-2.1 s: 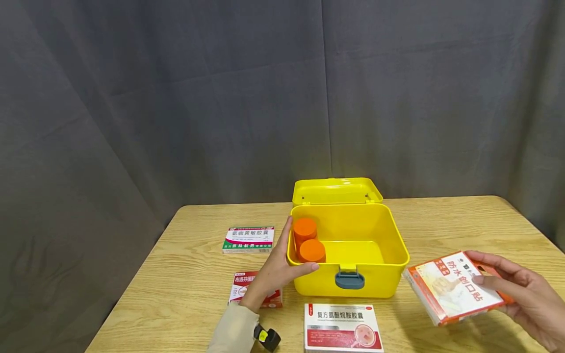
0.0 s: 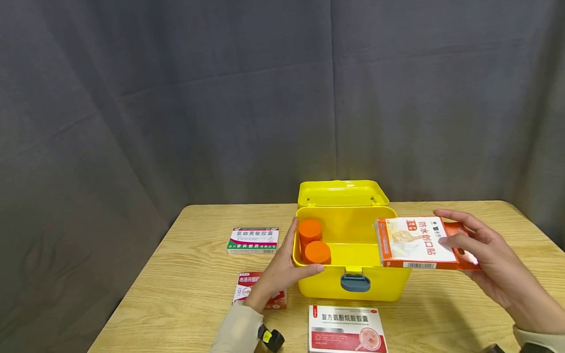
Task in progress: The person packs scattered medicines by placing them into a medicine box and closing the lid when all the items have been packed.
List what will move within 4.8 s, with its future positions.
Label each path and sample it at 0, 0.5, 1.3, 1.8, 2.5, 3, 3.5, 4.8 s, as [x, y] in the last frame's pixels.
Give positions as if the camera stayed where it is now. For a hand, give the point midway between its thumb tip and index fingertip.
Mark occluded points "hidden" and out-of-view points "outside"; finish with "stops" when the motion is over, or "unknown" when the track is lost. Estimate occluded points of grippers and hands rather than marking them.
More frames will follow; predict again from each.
orange and white bandage box: [424, 242] [392, 235] [375, 232] [368, 238] [358, 244] [354, 248] [352, 250] [352, 254]
right hand: [430, 222] [399, 213] [381, 213] [370, 219] [359, 227] [352, 233] [352, 238] [348, 253]

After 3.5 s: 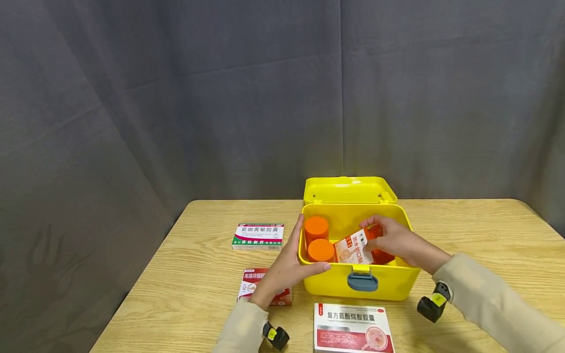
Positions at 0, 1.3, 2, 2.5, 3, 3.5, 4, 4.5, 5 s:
right hand: [358, 236] [354, 251] [355, 249] [359, 251] [359, 248] [359, 246] [356, 239] [355, 230] [358, 226]

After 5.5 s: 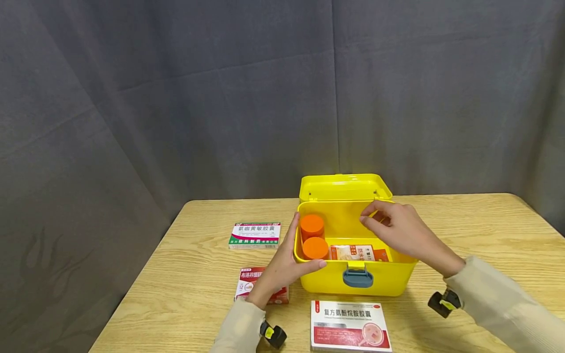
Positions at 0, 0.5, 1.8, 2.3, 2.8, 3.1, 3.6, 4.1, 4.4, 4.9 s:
right hand: [358, 218] [363, 217] [382, 224] [390, 242] [396, 258] [398, 267] [389, 283] [383, 294] [379, 297] [374, 301]

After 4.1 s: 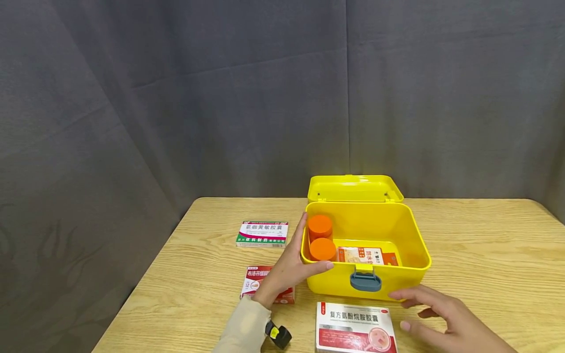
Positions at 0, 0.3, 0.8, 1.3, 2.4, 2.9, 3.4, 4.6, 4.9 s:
right hand: [391, 299] [387, 302] [381, 306] [377, 313] [376, 320] [377, 320] [379, 315] stops

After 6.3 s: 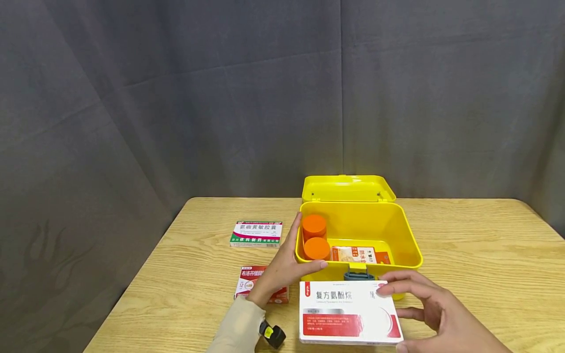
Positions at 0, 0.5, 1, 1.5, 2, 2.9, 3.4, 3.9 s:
white and red capsule box: [350, 313] [350, 303] [353, 291] [353, 275] [356, 267] [357, 252] [359, 245] [361, 239]
right hand: [382, 299] [384, 297] [389, 288] [387, 275] [388, 269] [390, 255] [390, 248] [390, 244]

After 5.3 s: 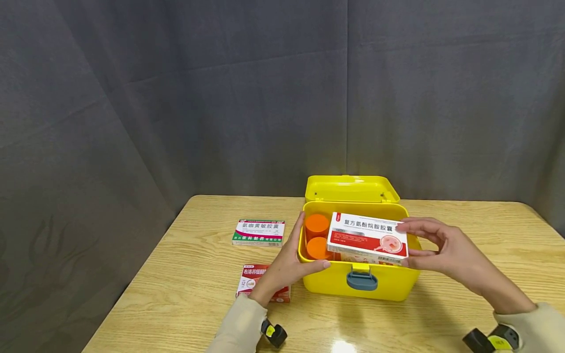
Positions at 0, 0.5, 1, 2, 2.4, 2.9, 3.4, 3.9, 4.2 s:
white and red capsule box: [368, 237] [371, 232] [373, 237] [367, 242] [365, 244] [362, 246] [361, 247] stops
right hand: [394, 238] [395, 234] [397, 235] [385, 240] [381, 242] [378, 244] stops

